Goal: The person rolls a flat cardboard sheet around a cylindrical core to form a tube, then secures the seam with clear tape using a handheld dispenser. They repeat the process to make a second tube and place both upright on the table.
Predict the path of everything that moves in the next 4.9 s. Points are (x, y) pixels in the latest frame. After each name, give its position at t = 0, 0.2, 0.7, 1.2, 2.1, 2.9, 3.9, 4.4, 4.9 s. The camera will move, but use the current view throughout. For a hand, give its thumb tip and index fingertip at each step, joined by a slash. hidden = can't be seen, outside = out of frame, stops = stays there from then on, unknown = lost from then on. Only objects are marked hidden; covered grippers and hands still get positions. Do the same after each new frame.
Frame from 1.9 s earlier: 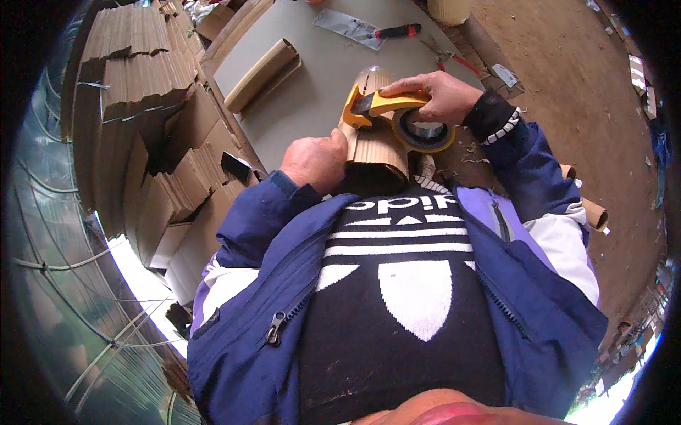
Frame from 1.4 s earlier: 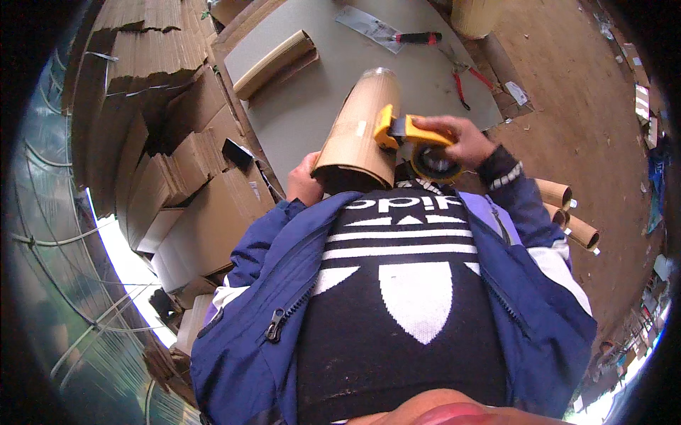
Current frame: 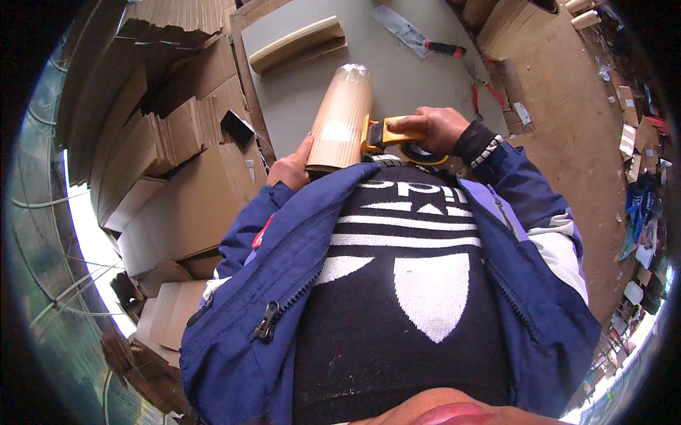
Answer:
taped corrugated cardboard tube: (340, 120) (338, 120) (325, 106) (321, 99) (335, 94) (517, 62) (549, 55) (549, 60) (549, 60)
yellow tape dispenser: (404, 140) (397, 144) (381, 70) (425, 106) hidden (427, 108) (427, 108) (427, 108) (423, 113)
left hand: (305, 166)/(308, 133) (303, 167)/(302, 134) (288, 119)/(289, 108) (284, 89)/(291, 72) (307, 90)/(317, 72) (341, 94)/(341, 80) (377, 109)/(373, 94) (378, 123)/(373, 110) (366, 150)/(362, 137)
right hand: (415, 143)/(394, 128) (407, 137)/(382, 129) (402, 79)/(392, 50) (424, 109)/(436, 100) (395, 86)/(367, 70) (560, 53)/(558, 46) (562, 58)/(564, 46) (493, 93)/(492, 83) (432, 124)/(439, 113)

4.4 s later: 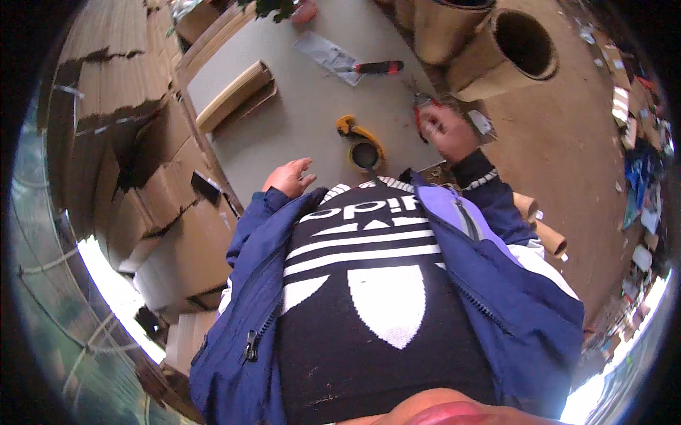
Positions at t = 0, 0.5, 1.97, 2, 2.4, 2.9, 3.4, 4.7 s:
short curled cardboard piece: (237, 98) (237, 98) (227, 156) (227, 158) (224, 188) (231, 186) (208, 205) (208, 205)
long creased cardboard sheet: (183, 258) (183, 258) (183, 258) (183, 258) (183, 258) (183, 258) (182, 272) (185, 305)
left hand: (312, 178)/(308, 162) (310, 200)/(307, 184) (274, 177)/(276, 170) (275, 181)/(276, 174) (274, 206)/(273, 200) (265, 213)/(262, 205) (235, 244)/(224, 240) (234, 275)/(235, 274)
right hand: (425, 124)/(424, 111) (380, 149)/(388, 134) (302, 130)/(287, 111) (304, 124)/(289, 104) (314, 99)/(305, 77) (303, 132)/(303, 129) (319, 131)/(326, 126) (214, 248)/(212, 247)

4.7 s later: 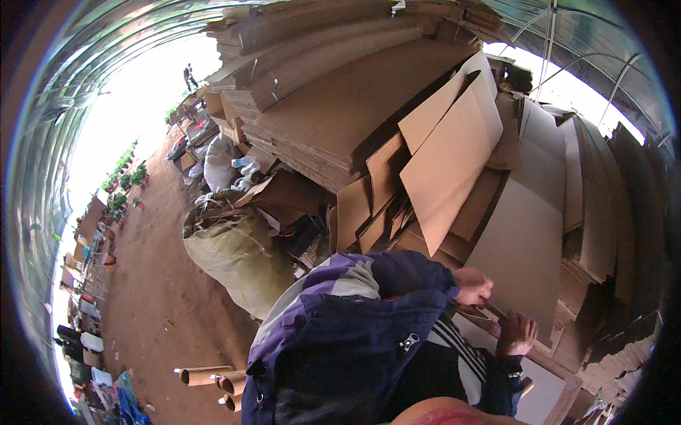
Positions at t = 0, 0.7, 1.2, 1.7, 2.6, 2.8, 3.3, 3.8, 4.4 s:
left hand: (478, 303)/(476, 300) (475, 309)/(480, 299) (487, 297)/(488, 288) (481, 288)/(486, 275) (462, 275)/(466, 266) (469, 266)/(477, 250) (461, 283)/(467, 260) (456, 289)/(465, 269) (459, 287)/(470, 270)
right hand: (505, 322)/(507, 320) (509, 335)/(509, 322) (518, 320)/(525, 315) (504, 332)/(519, 322) (523, 319)/(542, 314) (518, 319)/(538, 321) (526, 326)/(545, 321) (527, 323)/(556, 322) (526, 331)/(548, 313)

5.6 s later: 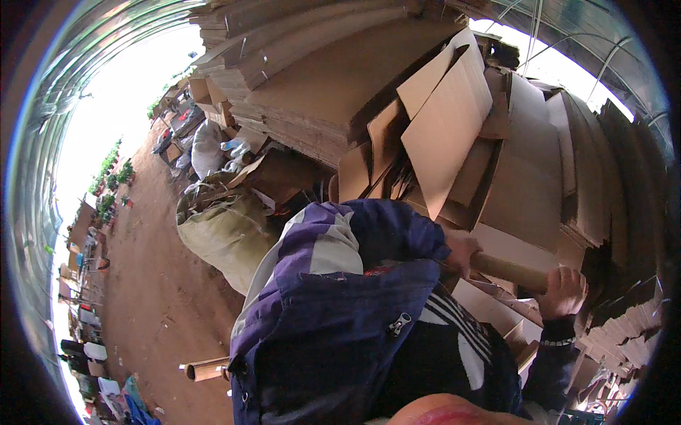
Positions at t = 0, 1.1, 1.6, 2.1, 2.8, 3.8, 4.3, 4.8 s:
long creased cardboard sheet: (524, 191) (520, 184) (519, 188) (515, 189) (529, 204) (533, 215) (564, 266) (529, 356)
left hand: (468, 269)/(474, 256) (467, 269)/(476, 248) (470, 254)/(485, 228) (468, 256)/(476, 236) (449, 260)/(461, 242) (461, 279)/(472, 261) (476, 314)/(494, 302) (473, 320)/(478, 325)
right hand: (532, 288)/(553, 275) (530, 270)/(544, 263) (528, 280)/(542, 268) (533, 275)/(541, 266) (511, 285)/(519, 278) (524, 264)/(527, 261) (525, 340)/(534, 333) (464, 373)/(473, 372)

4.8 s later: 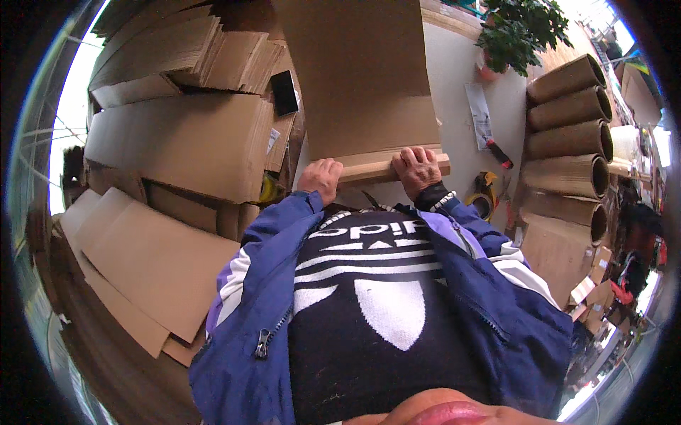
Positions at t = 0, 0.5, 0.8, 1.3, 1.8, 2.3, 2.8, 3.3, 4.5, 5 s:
short curled cardboard piece: hidden hidden (448, 146) (472, 133) (472, 133) (472, 133) (472, 133) (472, 133) (472, 133) (468, 158)
long creased cardboard sheet: (367, 85) (380, 113) (385, 121) (378, 124) (376, 135) (377, 124) (379, 106) (382, 91) (368, 115) (368, 119)
left hand: (334, 178)/(338, 169) (312, 175)/(321, 165) (317, 181)/(322, 169) (341, 183)/(346, 176) (373, 171)/(366, 165) (375, 147)/(368, 148) (378, 132)/(373, 132) (385, 106)/(379, 107) (373, 181)/(371, 159) (365, 172)/(371, 152)
right hand: (400, 170)/(397, 159) (447, 128)/(454, 118) (446, 140)/(450, 133) (393, 192)/(390, 170) (389, 181)/(386, 168) (392, 165)/(386, 153) (389, 145)/(385, 133) (392, 126)/(391, 111) (387, 172)/(386, 157) (478, 129)/(471, 125)

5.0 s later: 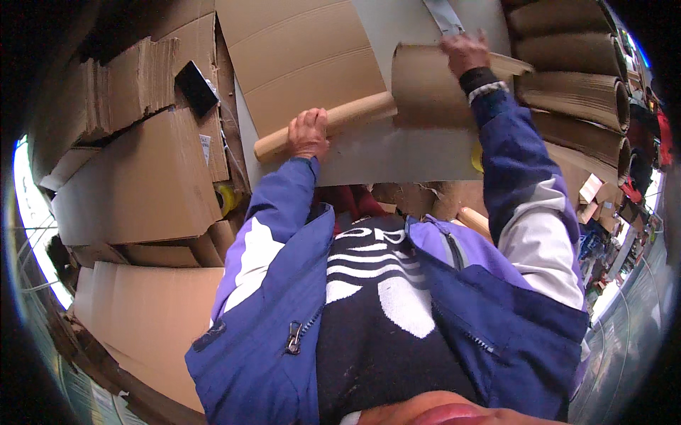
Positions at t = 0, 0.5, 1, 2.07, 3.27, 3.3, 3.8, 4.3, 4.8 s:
short curled cardboard piece: (447, 83) (466, 17) stops
long creased cardboard sheet: (306, 72) (301, 54) (292, 36) (281, 6) (284, 24) (282, 25) (317, 83) (308, 79) (301, 58)
left hand: (325, 136)/(324, 111) (322, 80)/(309, 78) (311, 52)/(303, 57) (215, 19)/(235, 22) (317, 76)/(314, 64) (305, 79)/(303, 67) (352, 175)/(348, 147) (333, 128)/(324, 120) (317, 92)/(310, 93)
right hand: (453, 46)/(441, 42) (344, 98)/(338, 76) (324, 36)/(333, 34) (327, 58)/(320, 34) (334, 103)/(334, 77) (333, 101)/(332, 78) (370, 146)/(367, 137) (336, 97)/(345, 89) (318, 60)/(328, 59)

